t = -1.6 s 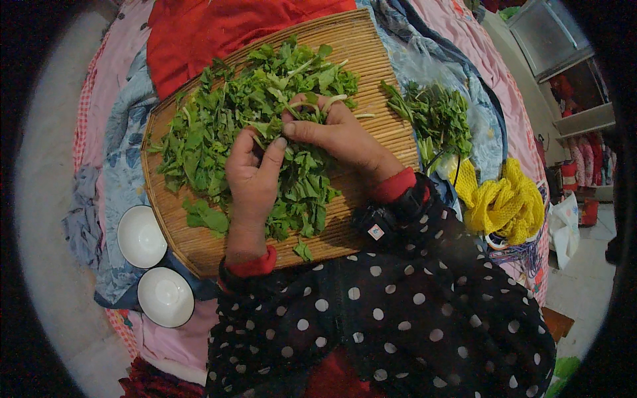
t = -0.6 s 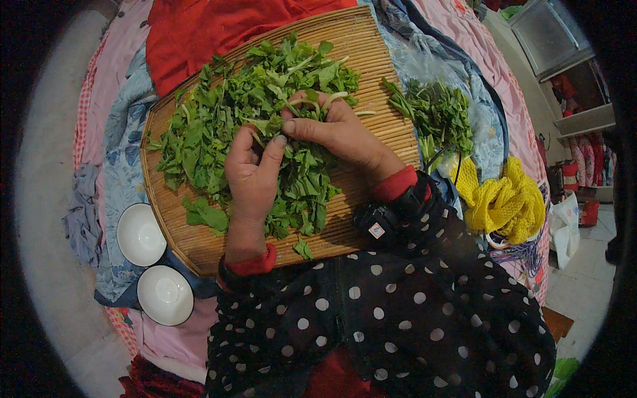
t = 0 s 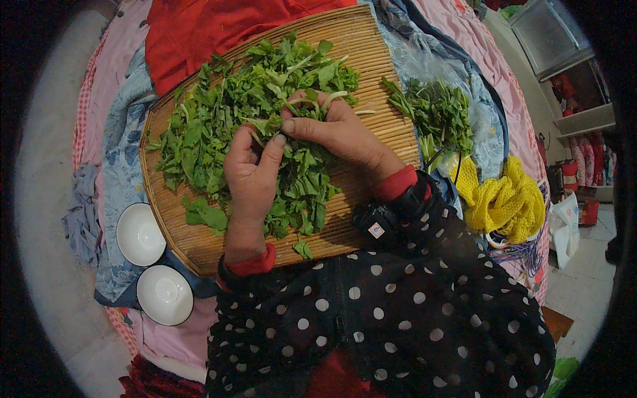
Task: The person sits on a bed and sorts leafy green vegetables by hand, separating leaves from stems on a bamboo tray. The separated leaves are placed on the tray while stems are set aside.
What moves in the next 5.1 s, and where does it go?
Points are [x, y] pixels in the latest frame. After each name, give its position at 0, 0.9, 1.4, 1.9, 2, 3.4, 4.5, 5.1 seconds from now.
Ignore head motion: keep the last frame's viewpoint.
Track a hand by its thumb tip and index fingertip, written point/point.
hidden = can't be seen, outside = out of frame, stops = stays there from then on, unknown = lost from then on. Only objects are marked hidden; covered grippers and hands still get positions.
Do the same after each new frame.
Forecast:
right hand: [287, 129]/[284, 108] [287, 129]/[284, 104] [287, 129]/[286, 105] [287, 126]/[282, 115] [286, 127]/[283, 112] [286, 125]/[282, 116] [296, 121]/[298, 103] [293, 123]/[294, 105]

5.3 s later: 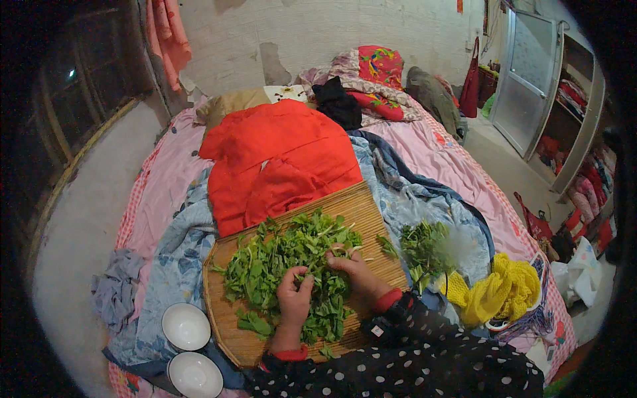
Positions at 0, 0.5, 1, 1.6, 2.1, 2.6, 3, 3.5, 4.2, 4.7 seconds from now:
handful of leafy greens with pale stems: [327, 263] [326, 267] [326, 266] [332, 265] [328, 272] [328, 273] [331, 272] [338, 271] [331, 273] [340, 269]
left hand: [311, 276]/[306, 269] [307, 276]/[302, 270] [309, 277]/[304, 270] [306, 276]/[305, 271] [307, 279]/[303, 262] [316, 281]/[309, 256] [321, 282]/[317, 265] [318, 282]/[316, 274] [316, 283]/[315, 276] [311, 279]/[310, 274]
right hand: [331, 260]/[332, 249] [326, 275]/[324, 265] [327, 270]/[326, 258] [344, 257]/[337, 253] [323, 277]/[316, 260] [320, 283]/[315, 272] [332, 265]/[332, 261] [345, 257]/[343, 256] [325, 273]/[320, 267] [339, 254]/[333, 250]

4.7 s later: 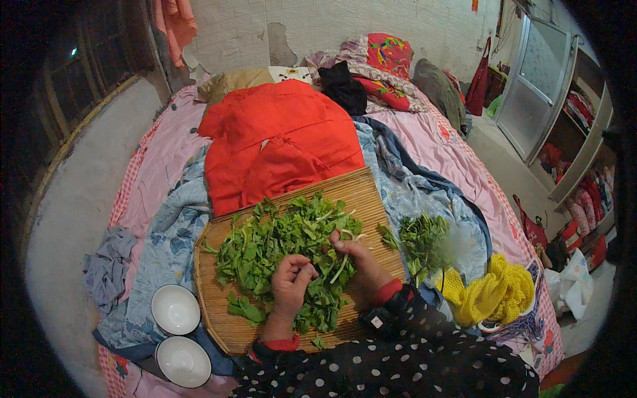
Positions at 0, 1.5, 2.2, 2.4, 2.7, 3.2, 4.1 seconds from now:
left hand: [308, 266]/[306, 261] [302, 272]/[299, 266] [305, 271]/[302, 263] [300, 269]/[298, 263] [291, 265]/[288, 260] [300, 268]/[294, 263] [308, 269]/[300, 265]
right hand: [339, 242]/[332, 237] [324, 261]/[316, 250] [327, 254]/[328, 248] [339, 245]/[338, 241] [337, 249]/[338, 242] [326, 265]/[310, 241] [319, 265]/[315, 252]

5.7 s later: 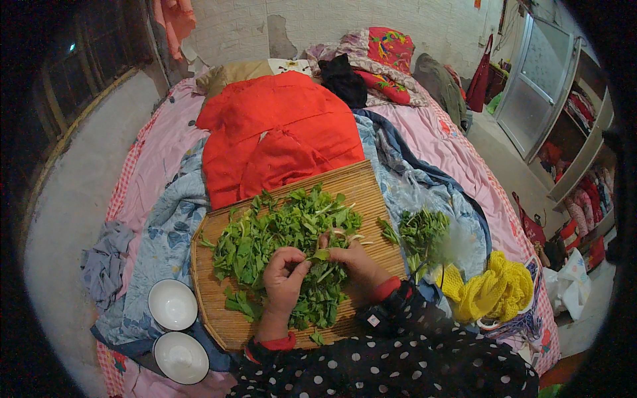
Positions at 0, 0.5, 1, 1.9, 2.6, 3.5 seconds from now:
left hand: [306, 263]/[301, 259] [306, 263]/[301, 260] [302, 261]/[298, 259] [308, 261]/[294, 248] [311, 265]/[308, 260] [314, 265]/[308, 258]
right hand: [325, 253]/[320, 242] [333, 249]/[332, 240] [336, 244]/[330, 234] [317, 265]/[314, 247] [319, 258]/[315, 250] [324, 253]/[321, 245]

